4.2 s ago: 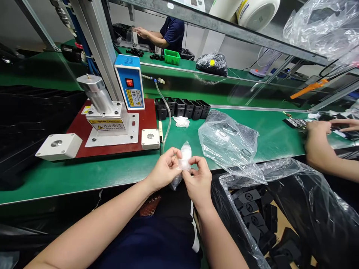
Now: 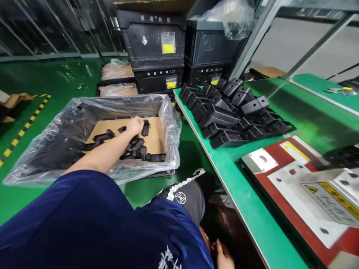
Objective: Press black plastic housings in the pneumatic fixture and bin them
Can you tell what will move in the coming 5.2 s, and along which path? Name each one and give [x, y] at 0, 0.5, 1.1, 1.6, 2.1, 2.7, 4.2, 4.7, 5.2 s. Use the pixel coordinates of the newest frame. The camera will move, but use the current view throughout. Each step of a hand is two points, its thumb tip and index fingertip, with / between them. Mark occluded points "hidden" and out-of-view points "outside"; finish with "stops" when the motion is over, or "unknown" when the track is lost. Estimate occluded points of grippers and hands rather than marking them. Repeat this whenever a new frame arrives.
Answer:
flat black plastic housing with round recess: [156, 158] [178, 169] [271, 218] hidden outside outside outside stops
right hand: [219, 240]/[212, 245] [214, 240]/[211, 250] outside unknown

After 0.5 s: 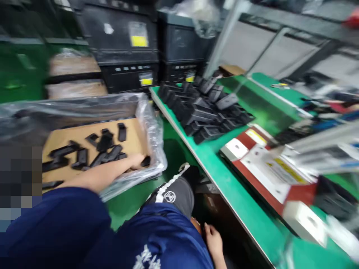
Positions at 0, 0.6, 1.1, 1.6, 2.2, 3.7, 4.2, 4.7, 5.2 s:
flat black plastic housing with round recess: [165, 170] [247, 197] outside outside outside [339, 153] stops
right hand: [204, 223]/[203, 232] outside/[267, 233] outside outside outside outside outside outside outside

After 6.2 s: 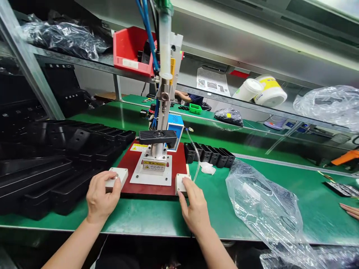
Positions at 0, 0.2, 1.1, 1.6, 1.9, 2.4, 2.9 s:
left hand: [119, 179]/[117, 176] [121, 180]/[116, 178] [103, 176]/[105, 169] [105, 175]/[108, 170] stops
right hand: [182, 195]/[181, 182] [183, 192]/[184, 181] [201, 174]/[202, 182] stops

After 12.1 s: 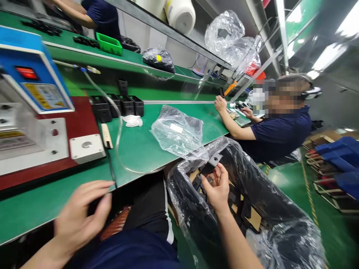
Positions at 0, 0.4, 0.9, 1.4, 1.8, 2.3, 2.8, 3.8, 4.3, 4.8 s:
hollow black plastic housing: [210, 166] [72, 197] outside hidden outside outside outside outside outside outside
right hand: [204, 176]/[217, 164] [108, 192]/[98, 171] outside/[6, 171] outside outside outside outside outside outside outside

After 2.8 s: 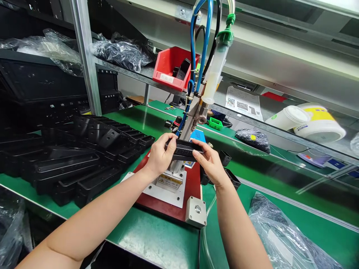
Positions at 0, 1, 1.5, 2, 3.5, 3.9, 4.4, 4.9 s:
left hand: [175, 139]/[178, 140] [173, 141]/[178, 142] [172, 143]/[178, 142] [176, 140]/[181, 144] [174, 141]/[179, 146] stops
right hand: [194, 149]/[191, 141] [199, 146]/[191, 145] [199, 145]/[190, 143] [194, 142]/[184, 141] [194, 140]/[185, 142] [195, 138]/[186, 144] [197, 140]/[187, 141] [198, 143]/[189, 142]

